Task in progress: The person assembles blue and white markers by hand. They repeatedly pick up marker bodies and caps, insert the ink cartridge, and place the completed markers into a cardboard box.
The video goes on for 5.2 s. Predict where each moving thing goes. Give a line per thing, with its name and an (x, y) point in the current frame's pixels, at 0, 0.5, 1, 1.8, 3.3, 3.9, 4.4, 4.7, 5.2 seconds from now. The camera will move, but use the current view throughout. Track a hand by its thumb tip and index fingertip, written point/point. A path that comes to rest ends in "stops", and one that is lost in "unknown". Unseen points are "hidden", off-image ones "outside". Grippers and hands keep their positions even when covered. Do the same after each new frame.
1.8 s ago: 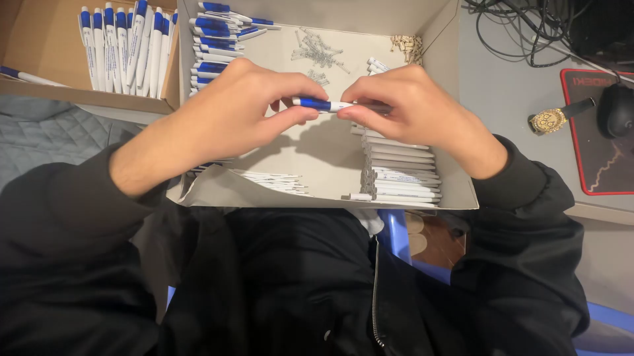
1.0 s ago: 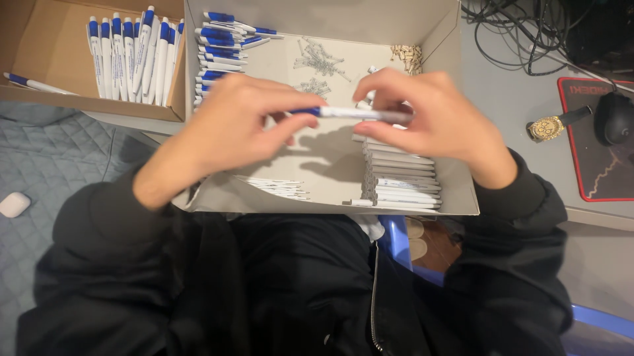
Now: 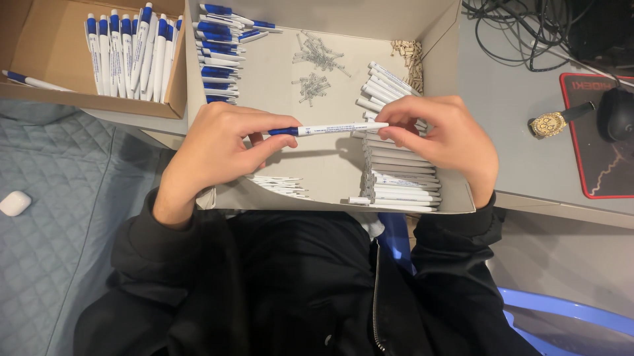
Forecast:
left hand: (288, 135)/(299, 130) (293, 140)/(286, 121) (293, 142)/(288, 126) (290, 135)/(295, 126) (293, 138)/(298, 128) stops
right hand: (381, 131)/(379, 127) (382, 127)/(376, 127) (382, 127)/(378, 136) (384, 125)/(386, 144) (387, 127)/(382, 141) (384, 128)/(377, 137) (384, 130)/(386, 149) (388, 129)/(392, 152) (382, 132)/(379, 136)

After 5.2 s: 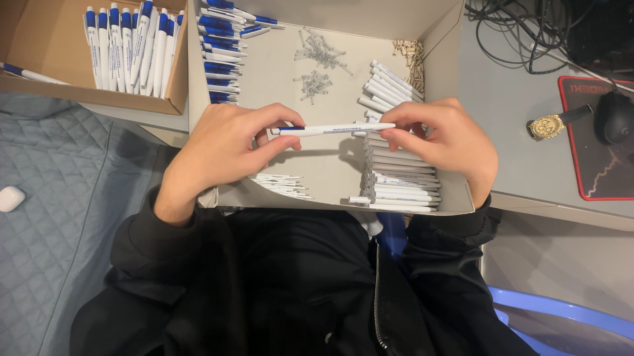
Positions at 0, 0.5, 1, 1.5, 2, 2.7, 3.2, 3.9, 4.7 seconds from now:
right hand: (385, 131)/(382, 135) (385, 133)/(380, 145) (386, 133)/(393, 155) (390, 129)/(382, 134) (387, 131)/(381, 137) (390, 128)/(388, 147) (384, 136)/(379, 142) (385, 133)/(382, 143) (383, 135)/(388, 152)

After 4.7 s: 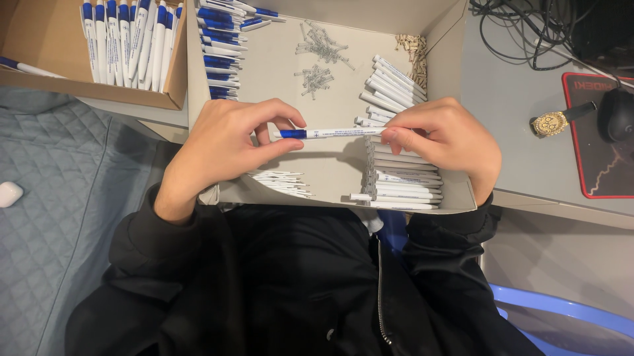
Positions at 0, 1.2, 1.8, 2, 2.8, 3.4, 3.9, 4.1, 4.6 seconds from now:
right hand: (385, 132)/(390, 149) (383, 131)/(392, 151) (387, 131)/(399, 158) (388, 132)/(402, 158) (389, 131)/(380, 140) (385, 132)/(398, 158) (388, 128)/(400, 160) (385, 134)/(379, 135) (385, 136)/(379, 136)

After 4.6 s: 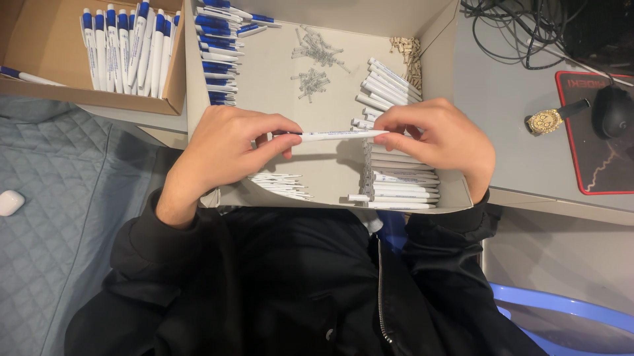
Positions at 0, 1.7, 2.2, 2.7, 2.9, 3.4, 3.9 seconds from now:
blue and white pen: (331, 135) hidden (130, 38) (141, 40) (147, 41) stops
right hand: (381, 135)/(375, 136) (385, 140)/(380, 145) (386, 143)/(381, 149) (386, 142)/(380, 147) stops

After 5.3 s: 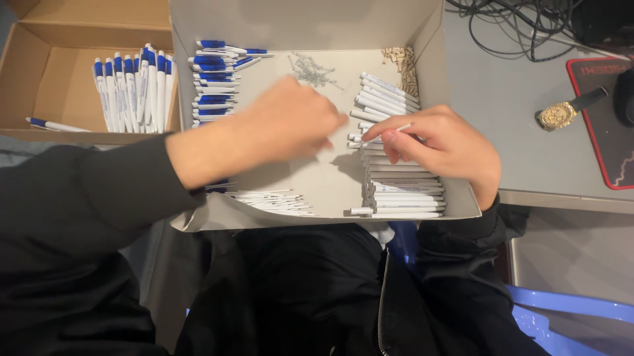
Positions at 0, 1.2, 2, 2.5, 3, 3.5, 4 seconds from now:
thin white ink cartridge: (384, 135) (399, 145) (396, 116) (389, 118) (388, 119) (387, 118) hidden
left hand: (327, 148)/(321, 128) (274, 62)/(281, 69) (336, 63)/(331, 69) (340, 81)/(346, 103) (337, 79)/(341, 103) (335, 81)/(335, 102) (347, 95)/(359, 112)
right hand: (387, 135)/(370, 145) (386, 133)/(403, 161) (396, 117)/(380, 127) (392, 122)/(375, 129) (391, 123)/(375, 131) (391, 124)/(376, 132) (389, 126)/(386, 131)

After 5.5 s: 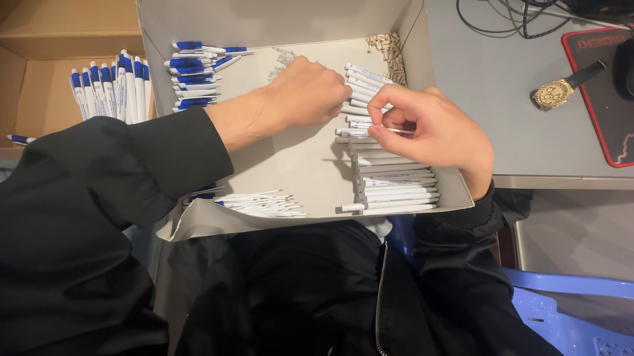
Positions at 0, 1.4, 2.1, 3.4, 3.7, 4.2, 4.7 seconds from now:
thin white ink cartridge: (396, 131) (380, 112) (311, 127) hidden hidden hidden hidden
white pen barrel: (357, 112) (307, 130) (288, 145) (295, 133) (296, 134) (299, 130) (302, 120)
left hand: (335, 101)/(325, 102) (306, 135)/(304, 129) (297, 129)/(303, 129) (298, 128)/(297, 111) (301, 126)/(295, 116) (302, 118)/(295, 113) (295, 112)/(299, 110)
right hand: (372, 128)/(384, 127) (357, 119)/(357, 119) (326, 117)/(318, 120) (336, 36)/(337, 44) (378, 39)/(373, 52) (385, 42)/(380, 55) (369, 44)/(365, 39)

